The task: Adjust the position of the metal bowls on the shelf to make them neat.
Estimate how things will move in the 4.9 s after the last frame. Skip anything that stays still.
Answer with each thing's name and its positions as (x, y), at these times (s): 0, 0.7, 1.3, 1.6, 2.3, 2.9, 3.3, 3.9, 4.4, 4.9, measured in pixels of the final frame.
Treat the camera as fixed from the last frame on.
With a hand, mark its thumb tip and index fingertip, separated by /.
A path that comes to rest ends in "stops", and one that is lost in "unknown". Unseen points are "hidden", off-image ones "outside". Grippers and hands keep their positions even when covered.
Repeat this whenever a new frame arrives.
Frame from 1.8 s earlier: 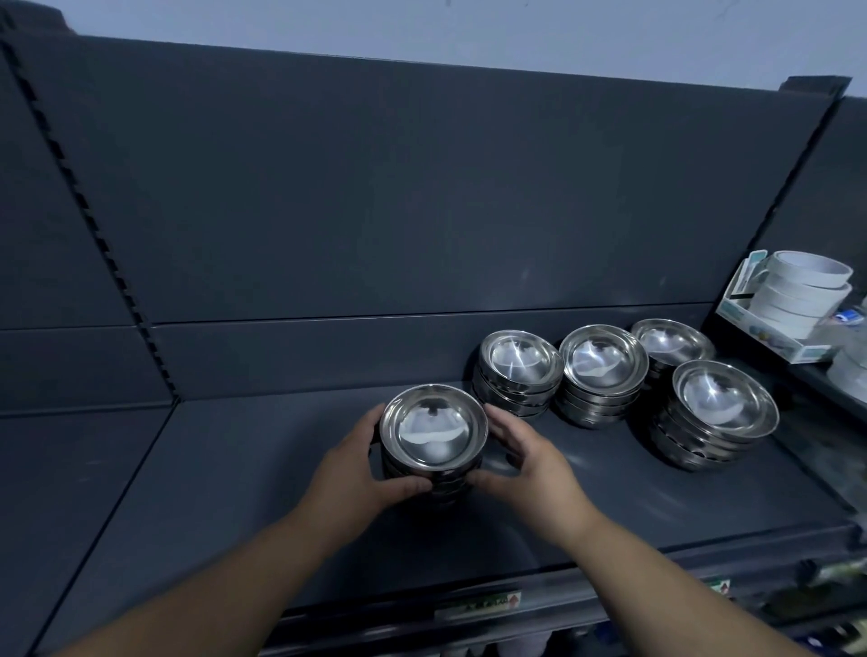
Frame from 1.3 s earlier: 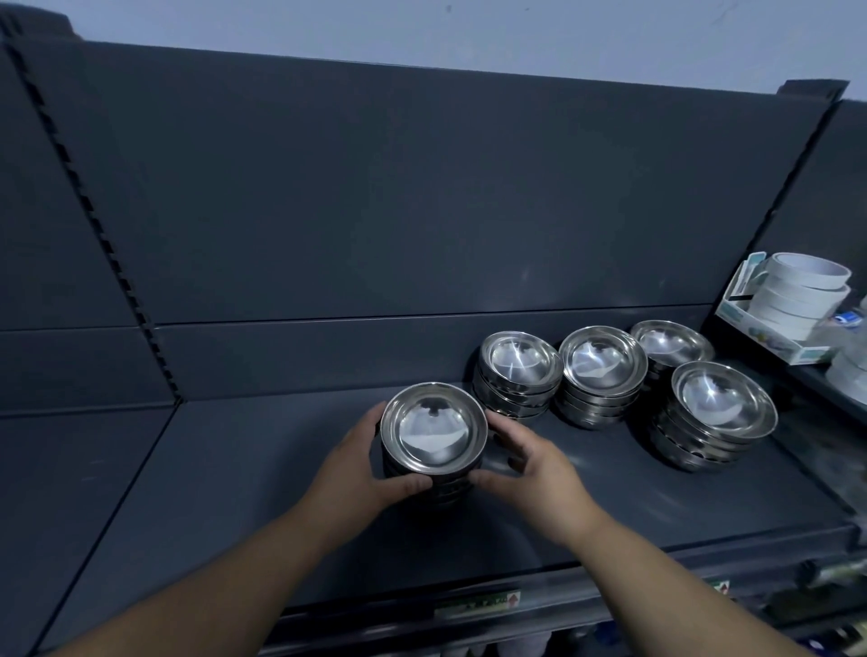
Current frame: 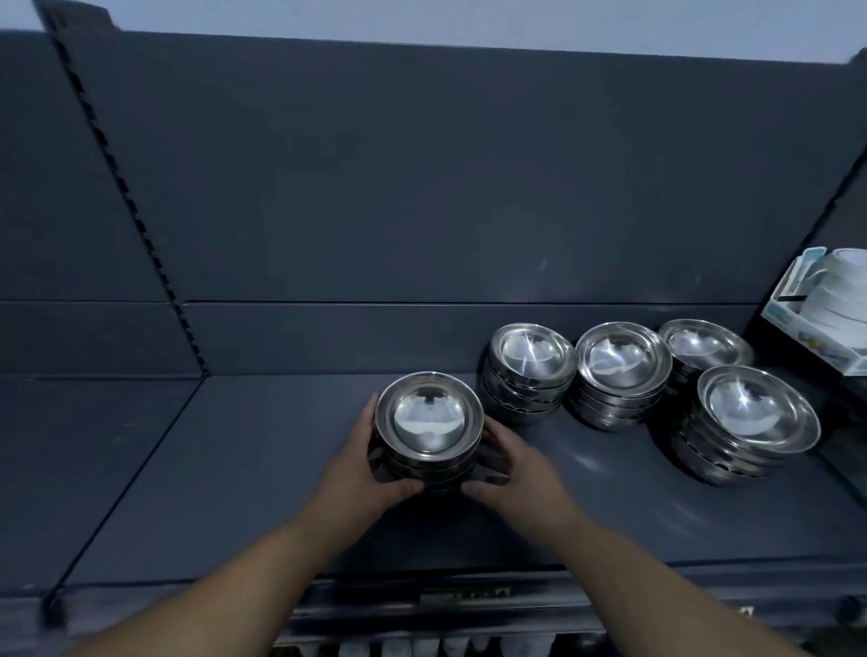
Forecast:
stack of steel bowls: (429, 429) (426, 432) (425, 433) (425, 431) (414, 434) (225, 473) (159, 482) (158, 473) (153, 469) (138, 471)
left hand: (425, 495)/(383, 398) (419, 480)/(374, 393) (417, 470)/(374, 397) (423, 470)/(374, 396) (402, 504)/(380, 415) (193, 551)/(193, 443) (111, 559)/(116, 442) (109, 548)/(110, 441) (108, 548)/(110, 439) (94, 543)/(95, 423)
right hand: (467, 497)/(473, 418) (448, 479)/(468, 400) (449, 481)/(477, 398) (446, 469)/(471, 399) (441, 506)/(457, 413) (232, 562)/(274, 452) (170, 569)/(227, 467) (169, 547)/(209, 475) (160, 547)/(206, 474) (140, 548)/(195, 454)

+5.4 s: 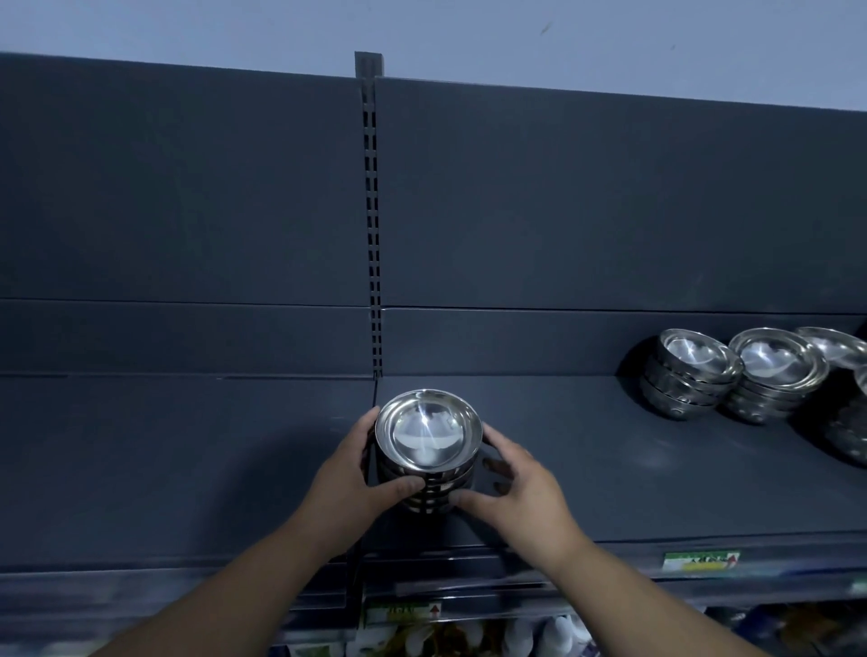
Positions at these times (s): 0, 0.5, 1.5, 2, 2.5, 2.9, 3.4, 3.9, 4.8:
stack of steel bowls: (690, 373) (690, 373) (690, 373) (690, 373) (690, 373) (689, 368) (696, 389) (645, 416) (579, 432)
left hand: (424, 485)/(388, 405) (421, 513)/(390, 424) (592, 570)/(535, 480) (834, 651)/(768, 557) (692, 444)/(644, 404) (675, 418)/(642, 371) (728, 442)/(670, 398) (666, 481)/(612, 422) (592, 486)/(540, 414)
right hand: (448, 501)/(474, 419) (457, 525)/(469, 443) (674, 604)/(670, 524) outside (814, 480)/(809, 447) (720, 435)/(714, 393) (721, 450)/(709, 409) (677, 468)/(659, 434) (605, 492)/(601, 425)

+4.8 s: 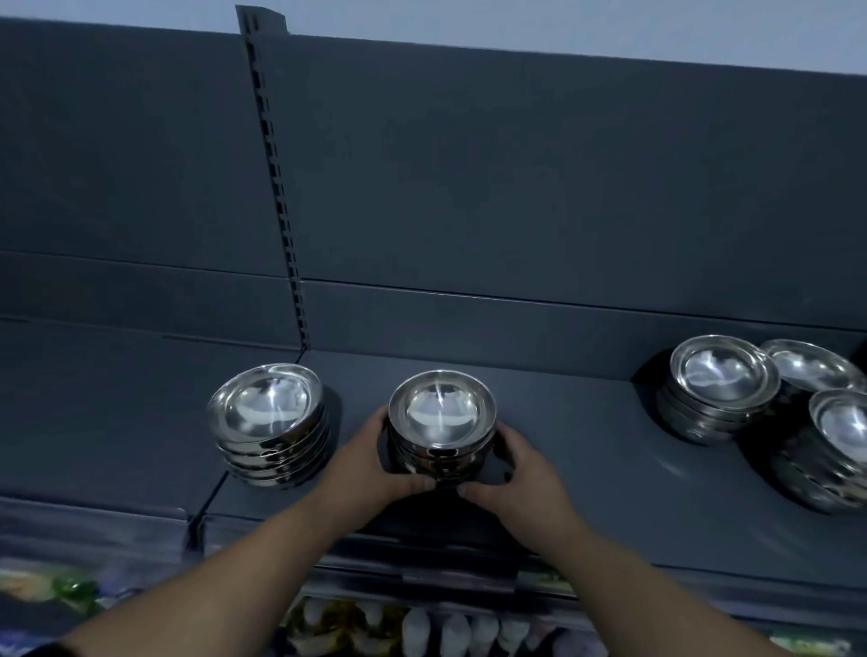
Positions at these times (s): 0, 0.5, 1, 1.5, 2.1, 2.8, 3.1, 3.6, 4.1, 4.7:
left hand: (436, 482)/(407, 401) (435, 484)/(400, 405) (431, 477)/(393, 387) (432, 477)/(401, 394) (431, 478)/(388, 378) (430, 485)/(385, 386) (426, 489)/(385, 390) (438, 473)/(411, 371) (437, 472)/(389, 372) (424, 498)/(386, 407)
right hand: (457, 491)/(479, 421) (458, 486)/(479, 409) (450, 477)/(479, 407) (452, 470)/(480, 398) (459, 478)/(482, 408) (460, 487)/(481, 417) (459, 491)/(480, 423) (446, 484)/(480, 408) (453, 484)/(481, 410) (461, 502)/(490, 426)

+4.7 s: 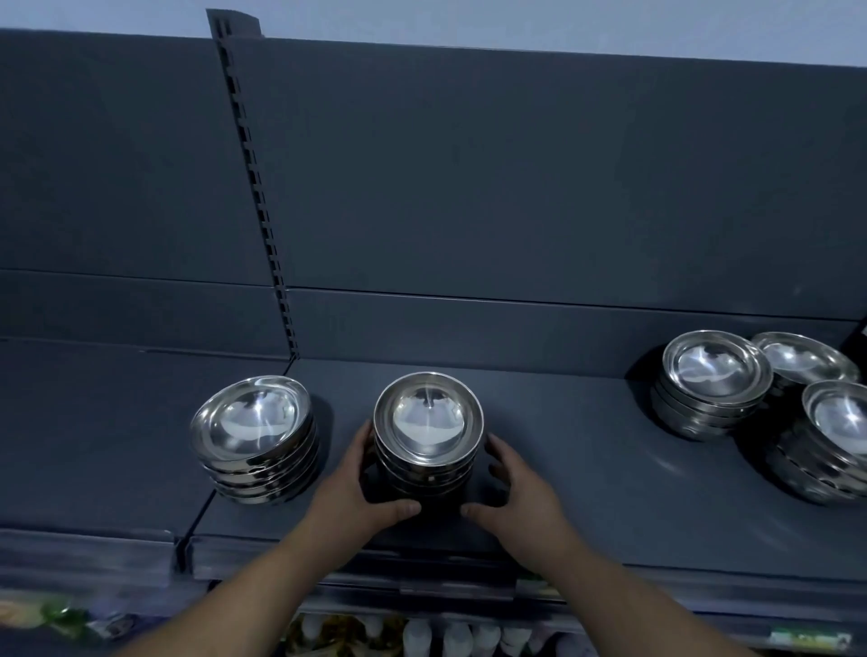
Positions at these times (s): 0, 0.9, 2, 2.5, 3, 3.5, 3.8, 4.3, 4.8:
left hand: (419, 509)/(377, 416) (425, 510)/(386, 427) (423, 493)/(385, 406) (427, 475)/(379, 392) (425, 468)/(392, 397) (413, 510)/(381, 421) (416, 513)/(379, 435) (577, 625)/(504, 540) outside/(769, 529)
right hand: (457, 511)/(485, 431) (441, 502)/(468, 442) (440, 490)/(469, 425) (437, 480)/(470, 413) (438, 475)/(470, 410) (442, 509)/(462, 447) (449, 513)/(486, 448) (701, 652)/(696, 569) outside

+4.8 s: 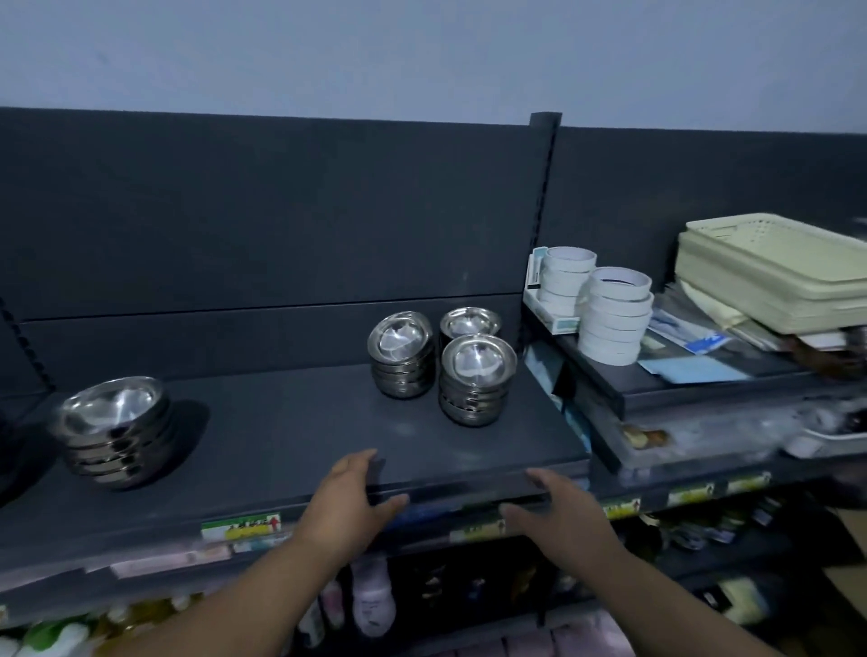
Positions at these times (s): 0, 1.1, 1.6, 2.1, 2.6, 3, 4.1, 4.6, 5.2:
stack of steel bowls: (477, 378) (471, 385) (367, 412) (257, 422) (271, 408) (266, 401) (256, 395) (262, 402) (266, 405)
left hand: (408, 491)/(373, 441) (463, 435)/(447, 394) (369, 477)/(339, 429) (251, 488)/(229, 441) (257, 468)/(237, 417) (259, 456)/(226, 400) (248, 430)/(216, 376) (251, 449)/(210, 395) (262, 460)/(232, 412)
right hand: (501, 504)/(525, 466) (480, 434)/(494, 393) (385, 467)/(395, 413) (269, 477)/(293, 422) (277, 462)/(300, 417) (269, 451)/(299, 388) (270, 439)/(294, 372) (283, 455)/(318, 386) (275, 448)/(305, 399)

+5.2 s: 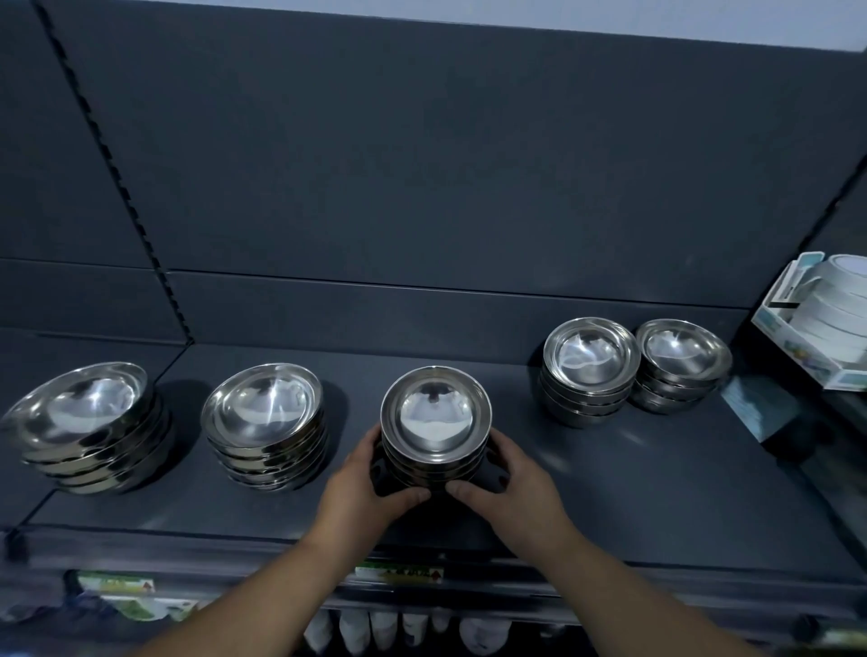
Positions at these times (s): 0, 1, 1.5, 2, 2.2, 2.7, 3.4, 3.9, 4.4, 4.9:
stack of steel bowls: (588, 370) (588, 370) (588, 370) (588, 370) (588, 370) (588, 370) (601, 378) (613, 440) (611, 458) (616, 457)
left hand: (428, 496)/(389, 421) (427, 500)/(396, 425) (487, 618)/(454, 531) outside outside/(719, 600) (646, 459)/(608, 429) (630, 448)/(562, 386) (643, 527)/(572, 446) (631, 529)/(560, 438) (622, 527)/(571, 430)
right hand: (447, 487)/(477, 422) (461, 493)/(494, 436) (619, 642)/(634, 573) outside outside (747, 486)/(755, 447) (632, 439)/(627, 388) (674, 510)/(654, 457) (660, 522)/(663, 443) (650, 521)/(655, 440)

